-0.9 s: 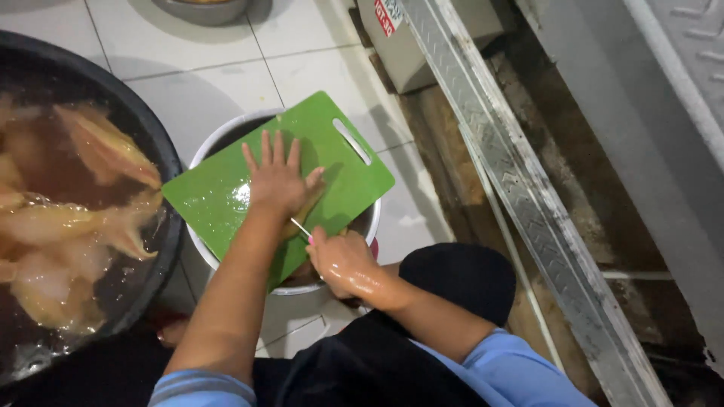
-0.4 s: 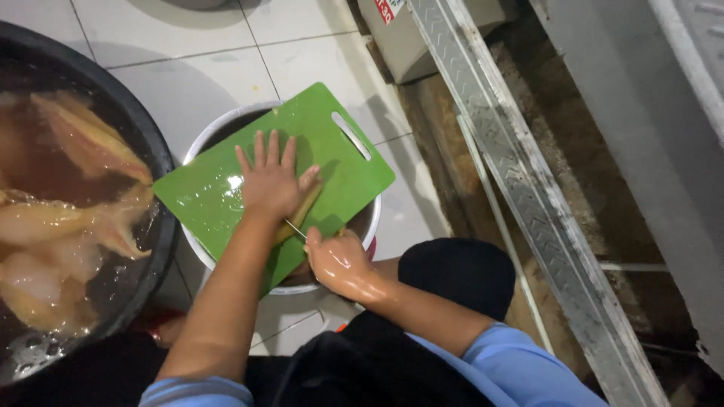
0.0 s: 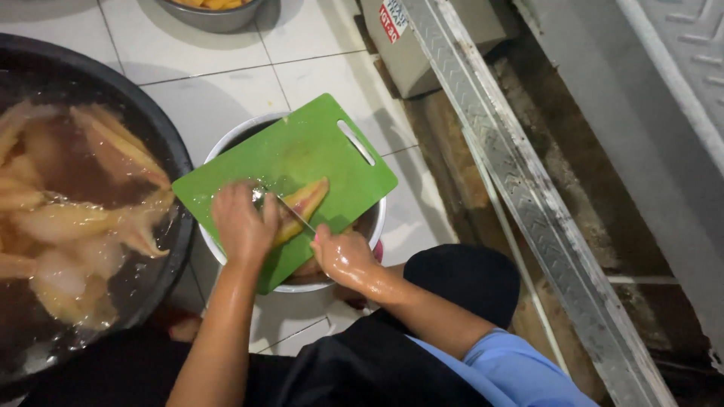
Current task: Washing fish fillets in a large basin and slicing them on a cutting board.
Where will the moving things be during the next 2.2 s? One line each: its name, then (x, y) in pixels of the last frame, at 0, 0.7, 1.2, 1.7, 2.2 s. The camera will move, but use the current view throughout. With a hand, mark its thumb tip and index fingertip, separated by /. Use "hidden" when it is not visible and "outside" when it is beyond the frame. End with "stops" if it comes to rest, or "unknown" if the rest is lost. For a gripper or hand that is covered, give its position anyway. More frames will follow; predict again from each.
small knife with pink handle: (299, 217) (286, 213) (285, 208) (292, 219) (329, 173)
yellow fish fillet piece: (285, 230) (283, 236) (282, 232) (284, 227) (229, 212)
left hand: (279, 201)/(261, 189) (293, 239)/(270, 208) (283, 232)/(271, 210) (282, 231)/(271, 214) (236, 209)/(230, 203)
right hand: (315, 246)/(327, 241) (305, 241)/(315, 235) (305, 241)/(317, 234) (312, 246)/(319, 241) (337, 206)/(345, 202)

